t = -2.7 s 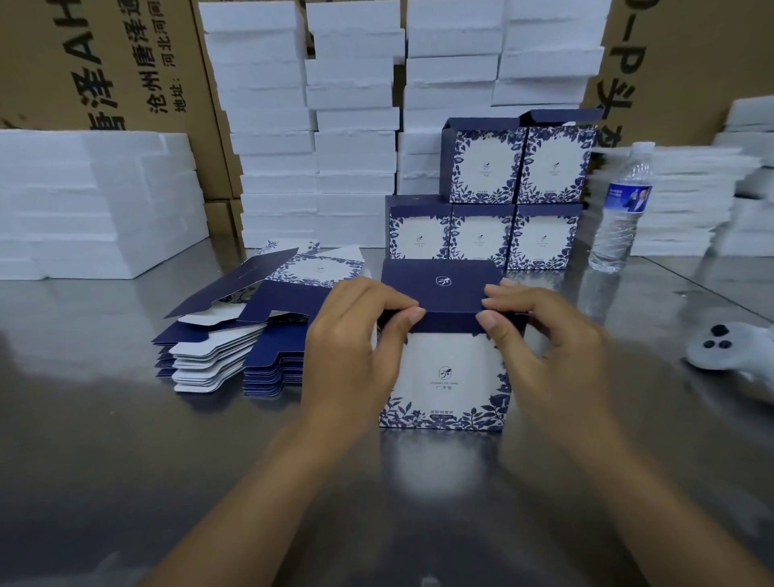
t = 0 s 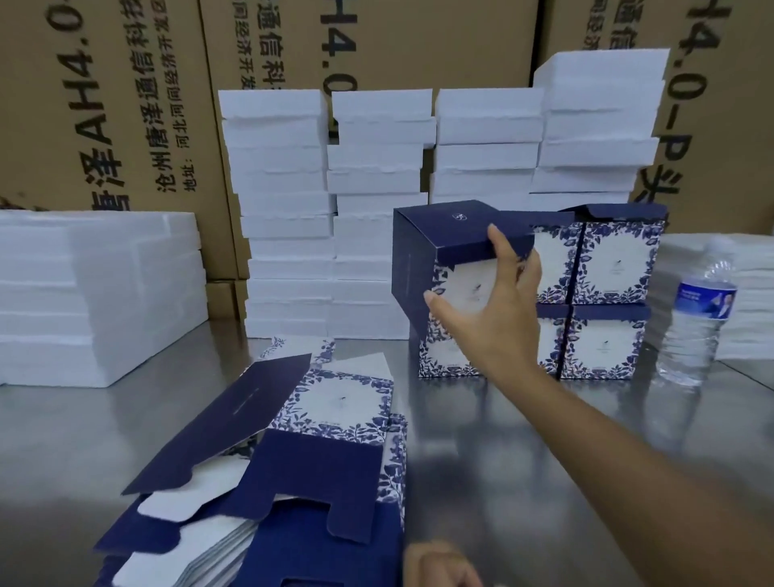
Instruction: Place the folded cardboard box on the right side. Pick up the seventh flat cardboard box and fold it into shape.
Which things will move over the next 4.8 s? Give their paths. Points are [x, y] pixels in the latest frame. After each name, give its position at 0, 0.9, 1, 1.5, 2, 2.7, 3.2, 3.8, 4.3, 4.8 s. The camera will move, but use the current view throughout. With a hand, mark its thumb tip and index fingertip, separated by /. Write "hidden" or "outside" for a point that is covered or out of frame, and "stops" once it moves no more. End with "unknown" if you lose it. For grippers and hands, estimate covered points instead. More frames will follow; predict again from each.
navy and white floral cardboard box: [281, 424] [281, 424] [281, 424] [281, 424] [353, 448] [504, 500] [519, 514] [525, 544] [520, 580] outside

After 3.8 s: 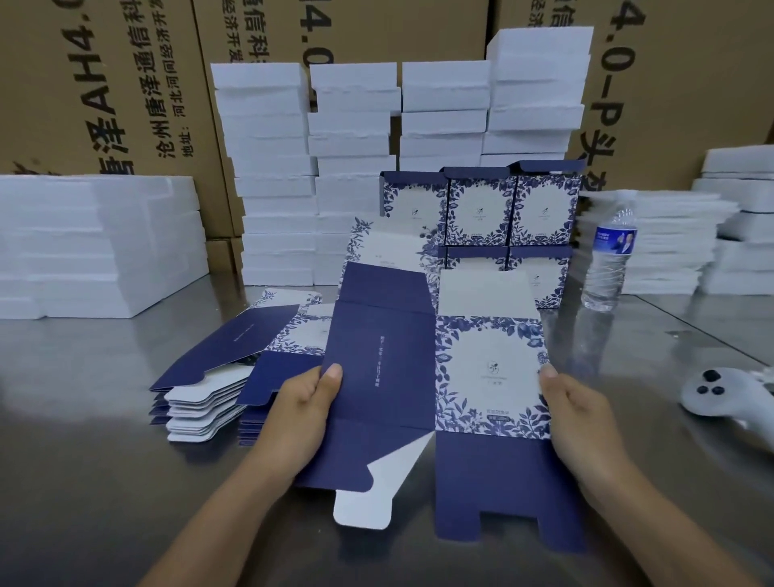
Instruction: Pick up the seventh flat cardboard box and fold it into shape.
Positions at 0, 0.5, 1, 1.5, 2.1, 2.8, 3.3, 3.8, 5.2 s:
navy and white floral cardboard box: [433, 375] [427, 394] [426, 421] [433, 437] [450, 444] [472, 408] [450, 419] [433, 421] [431, 370]
left hand: [336, 361]/[353, 393] [316, 352]/[323, 386] [311, 348]/[323, 382] [327, 354]/[337, 386] [330, 351]/[363, 372] [435, 411]/[390, 372] [378, 367]/[347, 360] [309, 346]/[311, 386] [307, 348]/[326, 368]
right hand: [543, 363]/[521, 391] [532, 368]/[516, 391] [529, 371]/[510, 389] [533, 366]/[526, 401] [550, 365]/[544, 403] unknown

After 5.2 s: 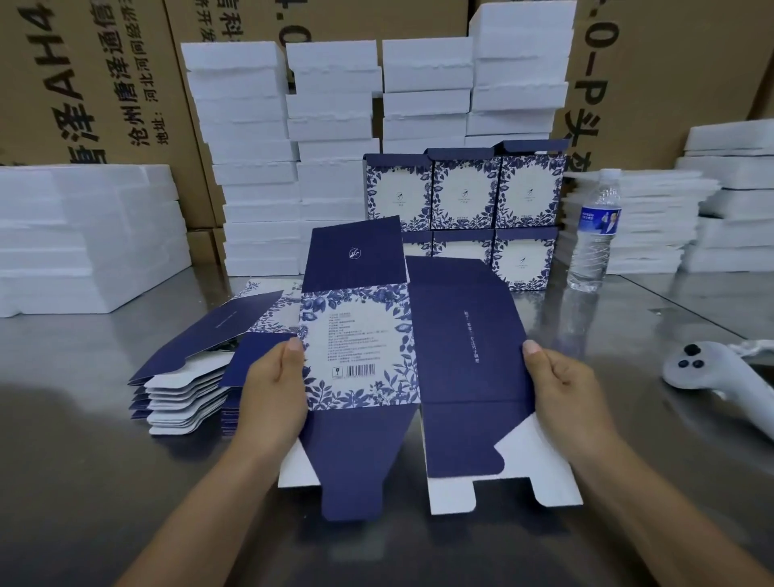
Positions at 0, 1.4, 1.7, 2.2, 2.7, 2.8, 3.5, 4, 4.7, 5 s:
navy and white floral cardboard box: [416, 353] [413, 333] [407, 358] [443, 354] [425, 344] [424, 345] [421, 347] [416, 339] [419, 330] [425, 331]
left hand: [289, 335]/[309, 355] [309, 341]/[335, 362] [327, 340]/[345, 366] [375, 423]/[377, 322] [404, 399]/[366, 322] [398, 387]/[358, 328] [368, 357]/[371, 351] [380, 366]/[376, 363] [395, 374]/[380, 378] [397, 379]/[379, 374]
right hand: [527, 338]/[514, 381] [512, 349]/[516, 382] [470, 389]/[460, 351] [484, 361]/[481, 331] [485, 356]/[453, 350] [499, 349]/[458, 359] [455, 377]/[481, 336] [465, 362]/[466, 413] [469, 359]/[478, 396] [457, 361]/[462, 405]

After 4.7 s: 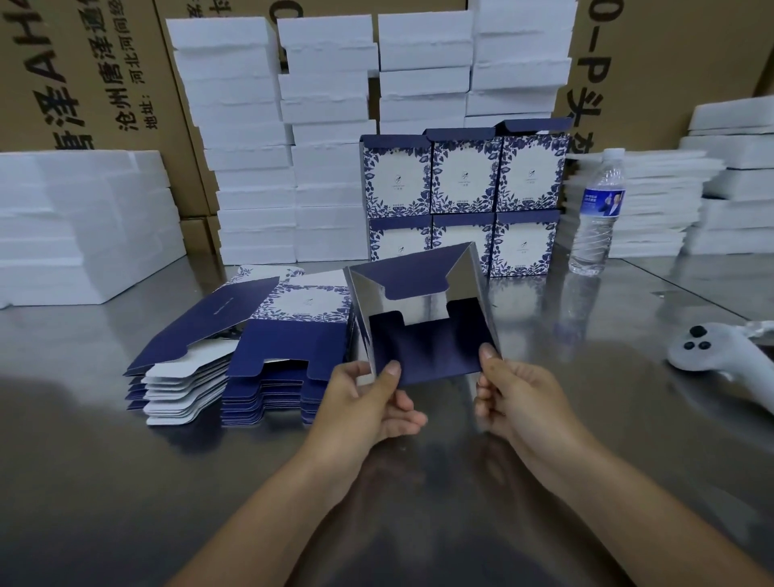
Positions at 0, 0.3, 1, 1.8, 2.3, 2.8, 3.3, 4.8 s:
navy and white floral cardboard box: [421, 315] [428, 315] [440, 314] [428, 313] [430, 319] [437, 317] [434, 318] [422, 347]
left hand: [397, 359]/[382, 365] [399, 365]/[381, 360] [415, 367]/[387, 352] [425, 377]/[393, 362] [429, 387]/[419, 373] [399, 363]/[386, 360] [391, 358]/[381, 359] [401, 340]/[371, 294]
right hand: [473, 344]/[483, 380] [461, 346]/[466, 390] [448, 352]/[461, 405] [434, 374]/[438, 415] [429, 367]/[440, 410] [452, 357]/[478, 397] [465, 355]/[493, 389] [479, 351]/[490, 357]

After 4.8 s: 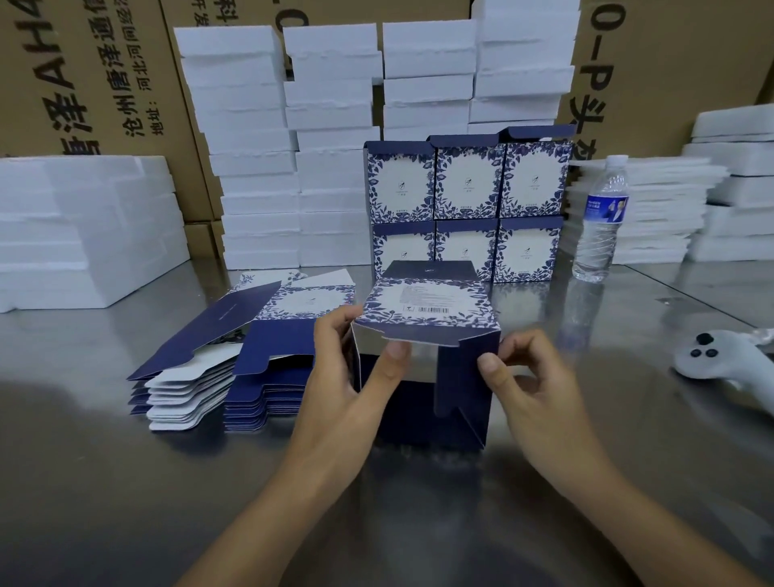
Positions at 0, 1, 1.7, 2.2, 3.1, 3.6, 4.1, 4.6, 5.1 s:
navy and white floral cardboard box: [427, 353] [428, 347] [422, 345] [422, 344] [420, 345] [447, 351] [450, 354] [438, 366] [441, 351]
left hand: [407, 347]/[376, 300] [405, 344]/[391, 308] [378, 339]/[379, 309] [386, 338]/[377, 308] [369, 331]/[372, 306] [411, 371]/[406, 300] [410, 362]/[391, 346] [383, 349]/[382, 365] [393, 370]/[384, 394]
right hand: [485, 358]/[495, 363] [494, 371]/[487, 373] [461, 373]/[471, 387] [458, 384]/[480, 407] [451, 417]/[492, 428] [486, 365]/[482, 323] [510, 333]/[490, 327] [482, 344]/[456, 333] [491, 335]/[470, 323]

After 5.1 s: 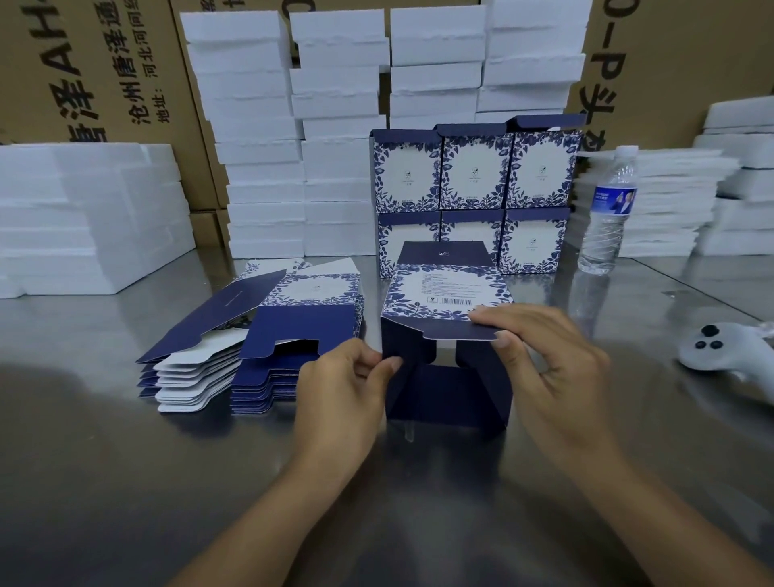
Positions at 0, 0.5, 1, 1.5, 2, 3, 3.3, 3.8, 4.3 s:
navy and white floral cardboard box: [446, 336] [447, 335] [447, 333] [449, 333] [454, 331] [454, 351] [452, 352] stops
left hand: [397, 356]/[389, 379] [402, 367]/[389, 385] [398, 394]/[384, 401] [396, 403]/[387, 405] [415, 338]/[407, 280] [428, 341]/[434, 330] [418, 342]/[426, 330] [413, 343]/[418, 327] [397, 332]/[415, 328]
right hand: [496, 320]/[476, 309] [500, 319]/[478, 310] [511, 317]/[480, 306] [503, 324]/[480, 307] [474, 340]/[469, 309] [454, 342]/[460, 325] [474, 333]/[476, 329] [507, 330]/[493, 306] [512, 320]/[488, 312]

